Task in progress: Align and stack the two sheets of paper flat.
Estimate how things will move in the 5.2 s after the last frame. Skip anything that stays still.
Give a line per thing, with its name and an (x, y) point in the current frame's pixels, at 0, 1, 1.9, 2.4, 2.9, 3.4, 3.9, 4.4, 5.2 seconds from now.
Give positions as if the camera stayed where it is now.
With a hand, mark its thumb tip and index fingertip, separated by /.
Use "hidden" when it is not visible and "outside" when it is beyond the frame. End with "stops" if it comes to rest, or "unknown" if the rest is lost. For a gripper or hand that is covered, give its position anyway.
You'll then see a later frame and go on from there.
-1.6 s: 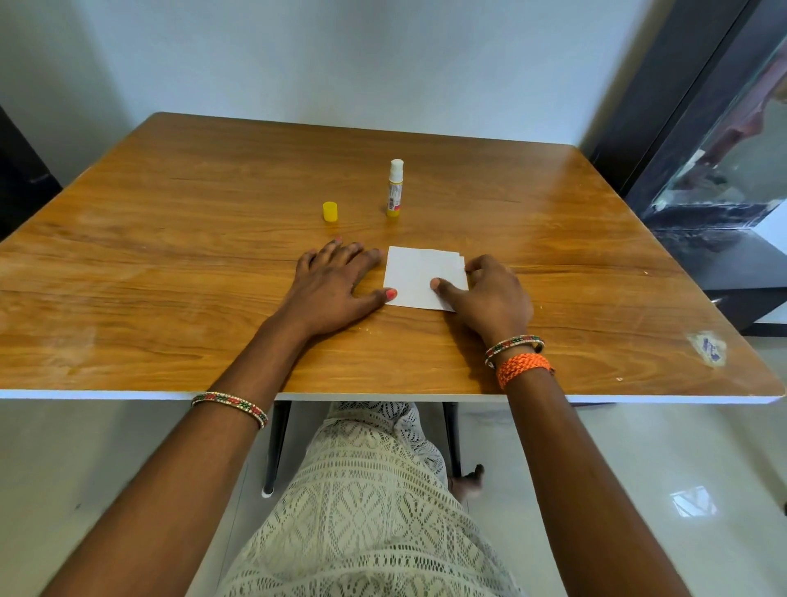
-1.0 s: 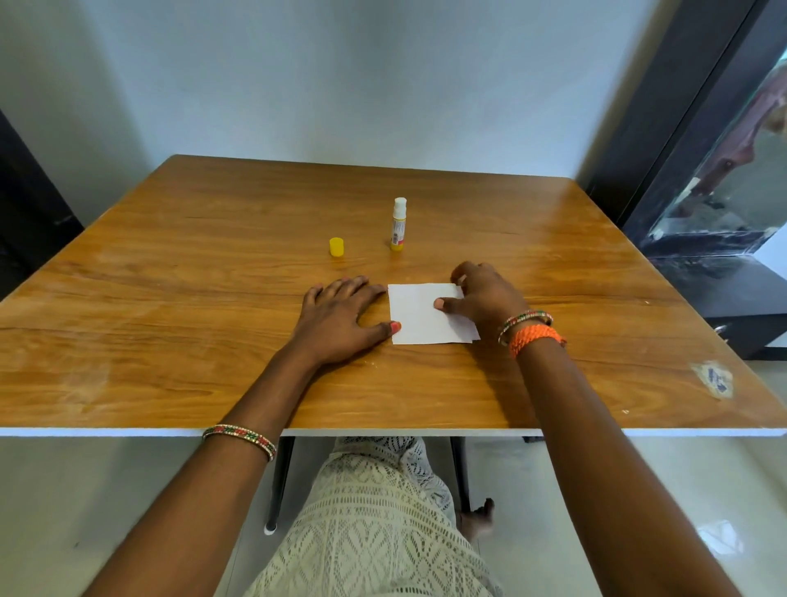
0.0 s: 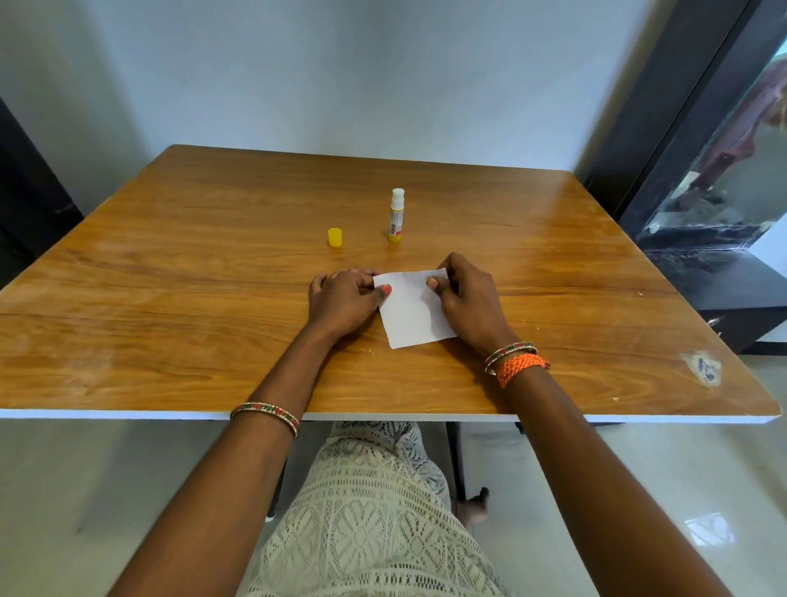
white paper sheet: (414, 308) (428, 335) (431, 300) (430, 300) (418, 309) (417, 306) (414, 311) stops
white paper sheet: (447, 320) (390, 309) (402, 342) (385, 334) (423, 354) stops
left hand: (386, 279)/(386, 283) (385, 275)/(387, 286) (375, 281)/(376, 284) (371, 279)/(371, 288) (353, 270)/(357, 279) (367, 289)/(363, 294) (364, 290)/(363, 296) stops
right hand: (429, 276)/(434, 274) (446, 295)/(445, 297) (454, 316)/(468, 297) (450, 319)/(456, 304) (441, 326)/(446, 310) (449, 302)/(451, 311) (447, 310)/(446, 317) stops

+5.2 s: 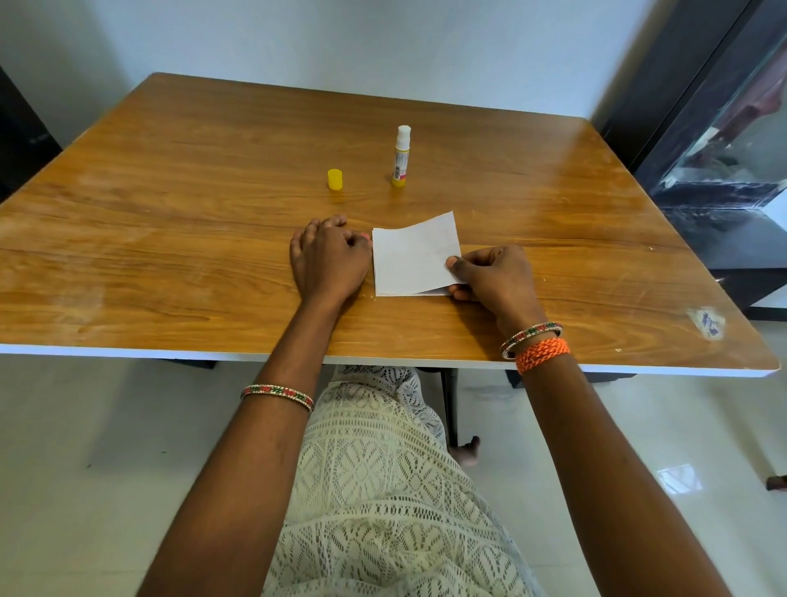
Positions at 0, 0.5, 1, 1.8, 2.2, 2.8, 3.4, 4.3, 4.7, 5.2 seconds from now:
white paper sheet: (416, 257) (414, 260) (415, 261) (414, 263) (433, 250) (414, 264) (414, 264) (414, 264) (414, 264) (427, 281)
left hand: (363, 231)/(363, 242) (375, 240)/(368, 247) (364, 236)/(363, 242) (377, 240)/(370, 248) (375, 240)/(367, 245) (388, 252)/(404, 234) (388, 250)/(378, 219) (388, 252)/(382, 218) (374, 254)/(370, 223) (400, 280)/(387, 240)
right hand: (448, 259)/(450, 264) (447, 261)/(448, 266) (449, 261)/(449, 268) (446, 264)/(467, 262) (386, 256)/(393, 225) (416, 258)/(427, 227) (441, 309)/(456, 265) (429, 253)/(431, 235) (436, 256)/(439, 225) (450, 283)/(455, 249)

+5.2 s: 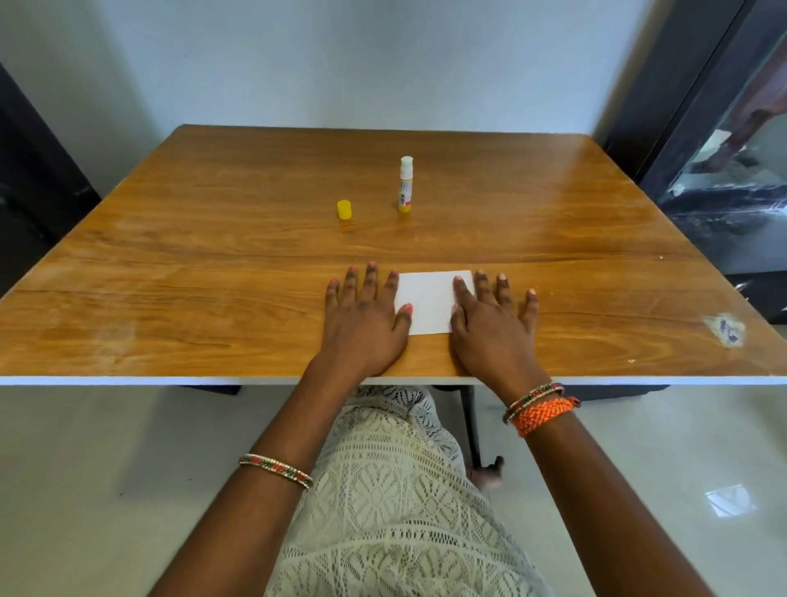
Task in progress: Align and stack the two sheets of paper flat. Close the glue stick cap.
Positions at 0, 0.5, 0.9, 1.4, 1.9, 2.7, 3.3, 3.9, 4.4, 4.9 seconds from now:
white paper sheet: (433, 302) (528, 301) (549, 307) stops
white glue stick: (406, 185) (406, 185) (406, 185) (405, 175) (393, 150) (394, 147) (397, 143) (391, 141) (395, 146) (388, 152)
left hand: (407, 302)/(394, 265) (434, 308)/(408, 267) (400, 221)/(404, 222) (407, 187)/(404, 182) (398, 155)/(398, 152) (398, 150)/(405, 145) (406, 151)/(415, 145) (401, 148)/(405, 145) (404, 156)/(412, 154) (401, 160)/(400, 156)
right hand: (456, 303)/(460, 270) (524, 309)/(512, 279) (476, 224)/(465, 207) (412, 200)/(402, 191) (410, 175)/(409, 173) (416, 161)/(420, 164) (420, 156)/(420, 161) (412, 154)/(418, 158) (412, 160)/(417, 164) (399, 165)/(404, 156)

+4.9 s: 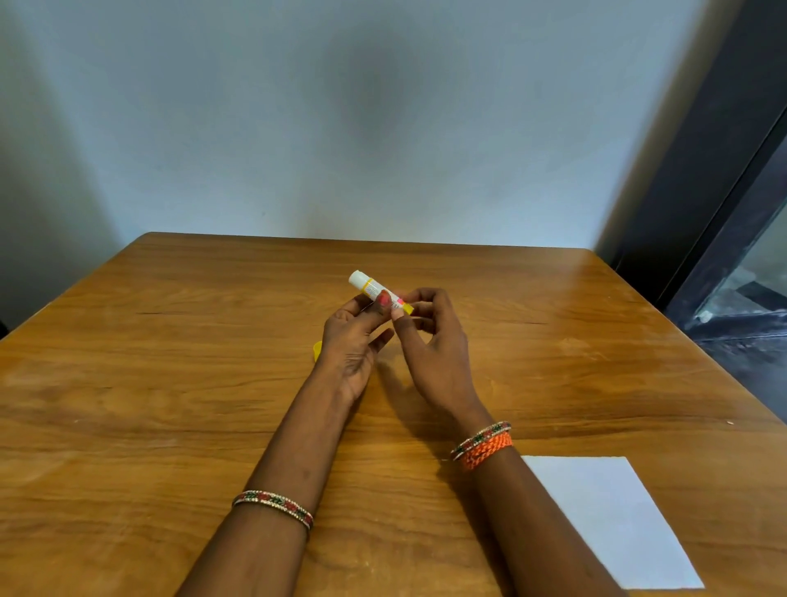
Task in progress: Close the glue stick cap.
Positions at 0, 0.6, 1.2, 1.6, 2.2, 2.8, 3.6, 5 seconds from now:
white glue stick: (380, 293) (382, 289) (385, 292) (385, 295) (338, 302) (301, 328) (322, 335) (333, 351)
yellow glue stick cap: (317, 351) (317, 351) (317, 351) (317, 351) (318, 353) (320, 355) (357, 327) (359, 344)
left hand: (396, 300)/(394, 291) (395, 295)/(396, 283) (395, 297)/(394, 286) (398, 300)/(397, 289) (350, 308)/(332, 283) (304, 336)/(295, 307) (318, 344)/(320, 310) (327, 356)/(345, 327)
right hand: (394, 310)/(400, 299) (403, 305)/(412, 307) (396, 312)/(406, 305) (411, 306)/(418, 308) (370, 360)/(372, 331) (315, 363)/(322, 347) (344, 340)/(354, 319) (342, 355)/(345, 340)

